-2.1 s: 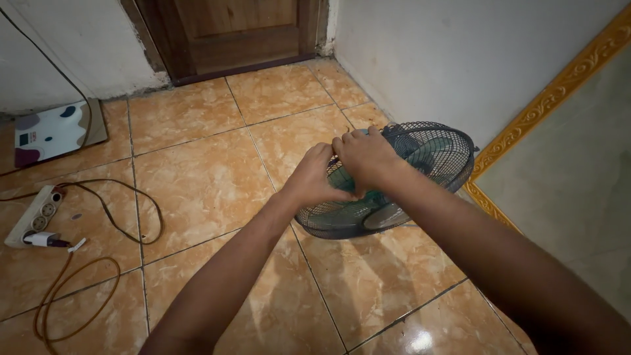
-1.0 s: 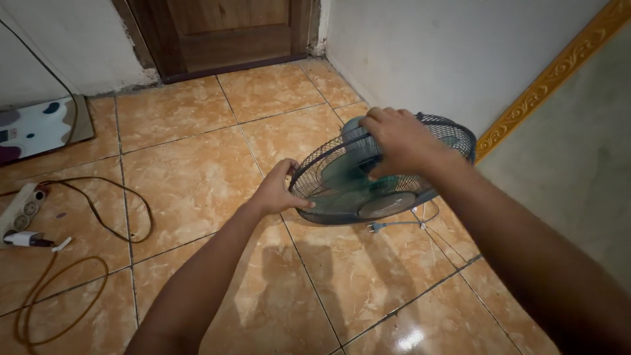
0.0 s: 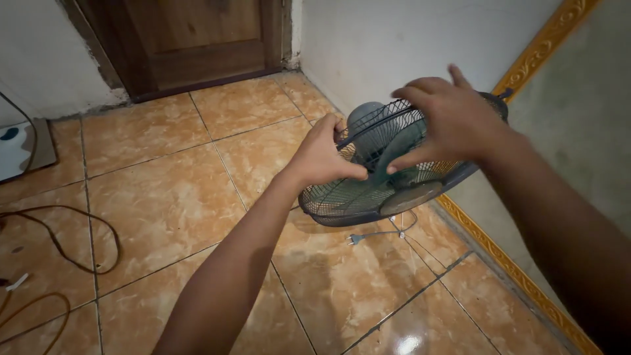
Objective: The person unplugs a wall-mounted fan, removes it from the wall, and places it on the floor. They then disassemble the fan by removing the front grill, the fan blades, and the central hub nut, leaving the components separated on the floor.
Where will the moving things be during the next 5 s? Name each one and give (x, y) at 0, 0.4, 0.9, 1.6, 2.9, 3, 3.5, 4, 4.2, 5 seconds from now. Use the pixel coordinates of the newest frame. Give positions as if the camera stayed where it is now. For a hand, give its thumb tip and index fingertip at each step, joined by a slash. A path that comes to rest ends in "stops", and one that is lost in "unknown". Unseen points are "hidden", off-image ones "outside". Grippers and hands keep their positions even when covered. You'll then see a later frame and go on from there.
wall fan with green blades: (383, 148) (395, 141) (403, 141) (397, 144) (396, 146) (389, 146) (360, 161) (362, 165) (363, 166) (359, 171)
round wire front grill: (406, 180) (421, 173) (424, 174) (420, 176) (409, 179) (401, 181) (364, 191) (364, 194) (363, 195) (362, 200)
left hand: (364, 175)/(342, 132) (383, 166)/(360, 117) (387, 158)/(385, 116) (337, 80)/(386, 118) (353, 182)/(332, 136) (349, 180)/(328, 132) (335, 175)/(317, 123) (340, 179)/(327, 128) (342, 180)/(329, 130) (344, 185)/(325, 124)
right hand: (397, 175)/(397, 96) (403, 171)/(400, 101) (412, 167)/(411, 99) (410, 168)/(413, 104) (427, 165)/(438, 103) (425, 167)/(439, 107) (409, 176)/(424, 130) (411, 181)/(424, 139) (412, 184)/(425, 142) (412, 191)/(423, 150)

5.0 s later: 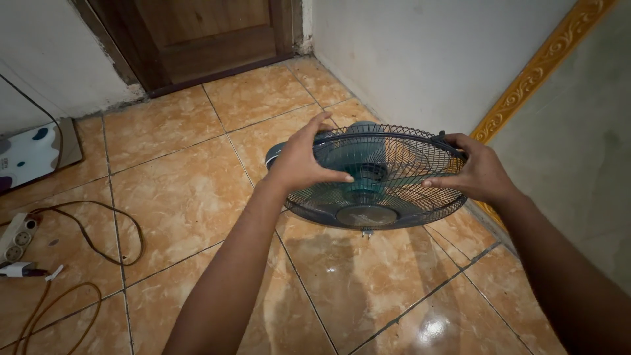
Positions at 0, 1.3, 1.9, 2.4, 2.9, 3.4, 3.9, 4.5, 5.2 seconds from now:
wall fan with green blades: (367, 166) (345, 177) (347, 170) (348, 169) (350, 167) (352, 168) (352, 164) (353, 159) (356, 167)
round wire front grill: (370, 197) (359, 204) (367, 201) (368, 199) (367, 197) (368, 197) (369, 192) (366, 186) (368, 193)
left hand: (348, 183)/(329, 114) (322, 189)/(302, 126) (261, 132)/(305, 145) (248, 123)/(312, 144) (254, 122)/(311, 141) (256, 119)/(319, 139) (266, 119)/(328, 140) (270, 123)/(329, 138) (348, 188)/(341, 125)
right hand: (426, 187)/(440, 141) (329, 199)/(324, 140) (345, 186)/(342, 131) (348, 183)/(344, 130) (350, 181)/(348, 129) (357, 178)/(355, 127) (363, 179)/(358, 125) (359, 178)/(353, 122) (360, 177)/(350, 125)

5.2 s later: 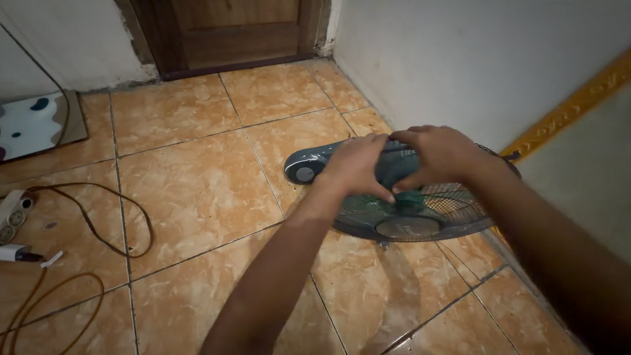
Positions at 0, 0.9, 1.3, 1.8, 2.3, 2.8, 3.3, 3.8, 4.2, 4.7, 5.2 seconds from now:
wall fan with green blades: (399, 182) (418, 187) (431, 187) (429, 189) (427, 189) (428, 186) (426, 181) (423, 180) (410, 180) (396, 170) (393, 173)
round wire front grill: (410, 211) (427, 214) (437, 214) (433, 217) (432, 217) (432, 215) (429, 216) (430, 219) (421, 213) (412, 202) (412, 198)
left hand: (390, 204)/(386, 138) (393, 201)/(386, 137) (416, 154)/(385, 138) (408, 150)/(393, 145) (408, 153)/(393, 147) (390, 157)/(391, 141) (399, 141)/(395, 130) (404, 124)/(398, 116) (395, 119)/(387, 117) (383, 112)/(377, 111) (376, 120)/(372, 115)
right hand: (404, 195)/(395, 138) (502, 187)/(524, 167) (496, 191)/(527, 170) (486, 201)/(523, 178) (489, 199)/(517, 173) (485, 194)/(503, 184) (488, 195)/(515, 190) (496, 199)/(522, 203) (493, 181)/(504, 183) (483, 156)/(480, 156) (480, 146)/(483, 151)

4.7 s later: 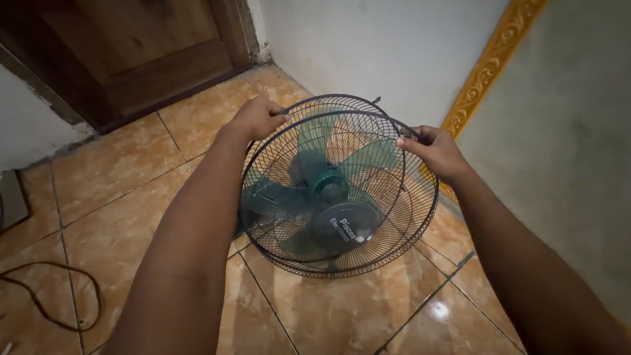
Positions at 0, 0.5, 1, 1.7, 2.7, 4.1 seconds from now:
round wire front grill: (342, 207) (346, 203) (353, 197) (360, 191) (357, 190) (401, 226)
left hand: (286, 119)/(283, 119) (287, 128)/(286, 122) (266, 146)/(274, 150) (262, 140)/(269, 143) (258, 171)/(261, 173) (304, 229)/(297, 209)
right hand: (399, 142)/(402, 140) (397, 131)/(407, 134) (408, 123)/(414, 133) (425, 125)/(434, 144) (422, 132)/(423, 151) (511, 167)/(504, 186)

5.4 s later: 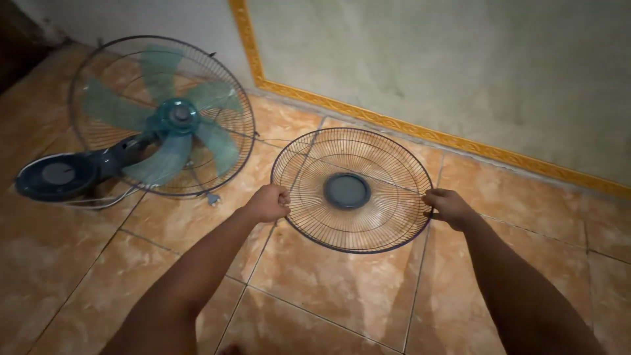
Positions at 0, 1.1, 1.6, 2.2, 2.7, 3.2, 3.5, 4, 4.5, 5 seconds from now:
wall fan with green blades: (166, 122) (166, 122) (166, 122) (166, 122) (166, 122) (166, 122) (167, 124) (180, 126) stops
left hand: (287, 211)/(286, 203) (312, 203)/(303, 179) (284, 194)/(283, 175) (265, 181)/(262, 168) (213, 161)/(215, 148) (121, 150)/(122, 135) (154, 148)/(135, 121) (178, 143)/(161, 113) (176, 138)/(165, 115) (175, 139)/(148, 105)
right hand: (425, 196)/(422, 196) (407, 215)/(417, 210) (402, 196)/(413, 189) (339, 189)/(352, 184) (243, 144)/(257, 138) (191, 139)/(201, 136) (184, 133)/(200, 135) (171, 113)/(196, 126) (168, 113)/(193, 124) (168, 116)/(189, 122)

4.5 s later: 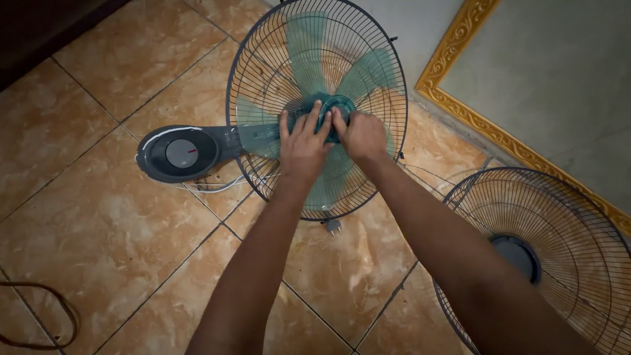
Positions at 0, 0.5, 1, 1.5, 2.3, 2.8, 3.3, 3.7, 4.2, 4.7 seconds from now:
wall fan with green blades: (317, 116) (316, 118) (314, 116) (315, 116) (315, 121) (321, 134) (333, 141) stops
left hand: (332, 146)/(330, 113) (331, 148)/(317, 97) (336, 159)/(316, 107) (336, 157)/(318, 107) (321, 165)/(303, 103) (332, 184)/(309, 111) (347, 198)/(321, 125) (345, 196)/(316, 128) (356, 186)/(315, 123) (353, 185)/(318, 118)
right hand: (333, 110)/(352, 129) (332, 114)/(349, 125) (326, 111)/(346, 120) (330, 111)/(347, 120) (400, 157)/(397, 171) (400, 212)/(400, 228) (402, 232)/(407, 252) (378, 161)/(391, 152) (335, 140)/(347, 121) (330, 120)/(357, 133)

